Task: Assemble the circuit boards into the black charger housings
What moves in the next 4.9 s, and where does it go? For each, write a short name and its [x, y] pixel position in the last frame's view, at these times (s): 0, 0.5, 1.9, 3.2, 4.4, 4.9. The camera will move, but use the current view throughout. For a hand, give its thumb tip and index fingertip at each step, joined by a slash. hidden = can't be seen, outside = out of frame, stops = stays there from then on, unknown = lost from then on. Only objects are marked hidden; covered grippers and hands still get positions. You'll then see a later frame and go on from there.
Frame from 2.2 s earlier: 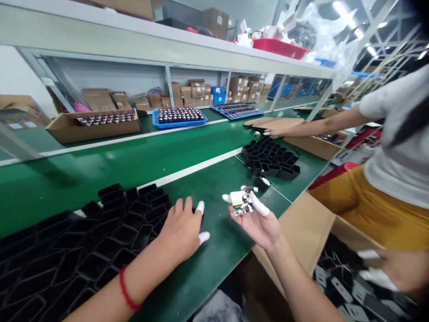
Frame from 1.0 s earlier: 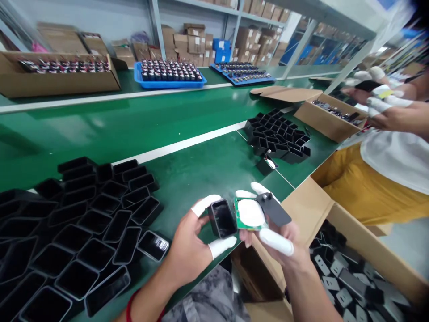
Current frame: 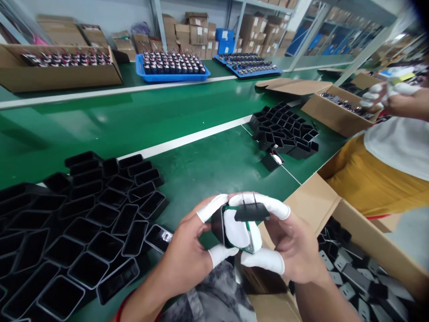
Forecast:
black charger housing with board inside: [272, 160] [272, 160] [272, 160] [276, 161] [293, 162] [293, 162]
left hand: [236, 247]/[230, 197] [239, 244]/[233, 200] [227, 234]/[227, 203] [223, 285]/[223, 258] unknown
right hand: [241, 265]/[247, 202] [239, 261]/[245, 204] [230, 215]/[217, 212] [271, 166]/[280, 158] [187, 49]/outside unknown

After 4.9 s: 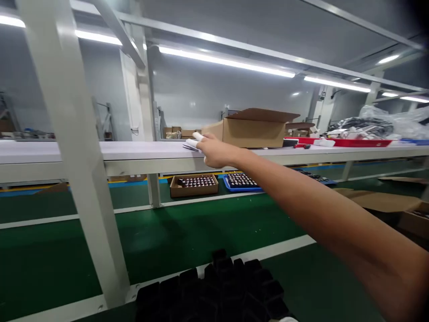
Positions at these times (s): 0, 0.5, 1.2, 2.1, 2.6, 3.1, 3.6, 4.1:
green circuit board with white pad and black cover: hidden outside outside outside outside outside [380, 287] [380, 283]
black charger housing: hidden outside outside outside outside outside [376, 290] [375, 288]
black tweezers: [190, 148] [300, 228] outside outside outside outside outside outside
right hand: [209, 157]/[193, 153] [318, 210]/[308, 193] outside outside outside unknown

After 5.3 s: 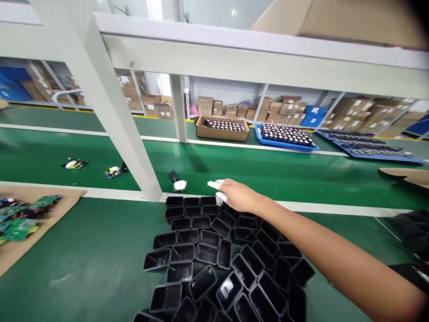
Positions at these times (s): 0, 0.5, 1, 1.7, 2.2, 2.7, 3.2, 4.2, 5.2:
green circuit board with white pad and black cover: [179, 185] [194, 181] outside hidden hidden outside outside outside outside
right hand: [220, 196]/[213, 189] [194, 183]/[195, 180] outside/[399, 227] outside outside outside outside outside outside

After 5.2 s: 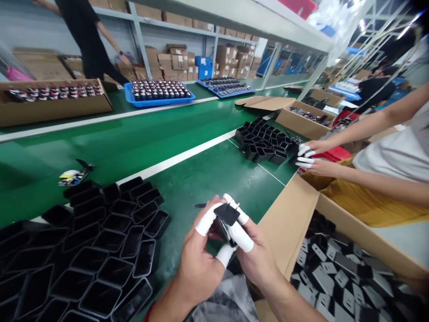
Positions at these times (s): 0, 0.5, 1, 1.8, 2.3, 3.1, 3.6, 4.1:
green circuit board with white pad and black cover: [227, 227] [233, 221] [231, 214] [268, 173] [266, 166] stops
black charger housing: [221, 227] [224, 223] [224, 219] [263, 176] [262, 169] stops
green circuit board with white pad and black cover: [72, 178] [72, 178] [72, 178] [72, 178] [72, 178] [111, 140] [237, 200] [229, 222]
black charger housing: hidden hidden hidden [159, 214] [165, 218] [164, 214] [208, 229] [209, 225]
left hand: [228, 241]/[219, 203] [228, 235]/[223, 204] [230, 228]/[223, 201] [160, 232]/[166, 220] [159, 231]/[170, 229] [163, 225]/[171, 210] [224, 250]/[210, 199] [235, 240]/[219, 200]
right hand: [228, 222]/[219, 200] [235, 214]/[222, 210] unknown

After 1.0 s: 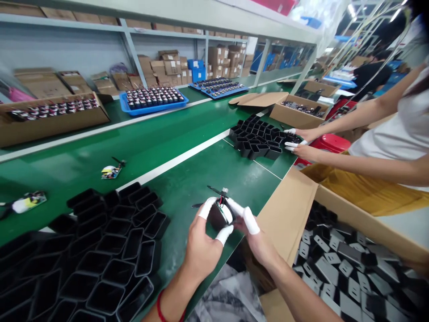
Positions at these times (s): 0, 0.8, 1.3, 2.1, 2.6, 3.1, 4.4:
green circuit board with white pad and black cover: [225, 212] [262, 170] [260, 163] stops
black charger housing: [219, 216] [257, 172] [257, 166] stops
green circuit board with white pad and black cover: [111, 172] [111, 172] [111, 172] [136, 149] [222, 197] [214, 218] [206, 224]
black charger housing: hidden [158, 217] [164, 221] [160, 216] [200, 226] stops
left hand: [225, 225]/[217, 200] [159, 234]/[165, 222] [158, 233]/[169, 230] [159, 226]/[166, 212] [215, 245]/[201, 199] [225, 234]/[208, 199] [216, 234]/[203, 201]

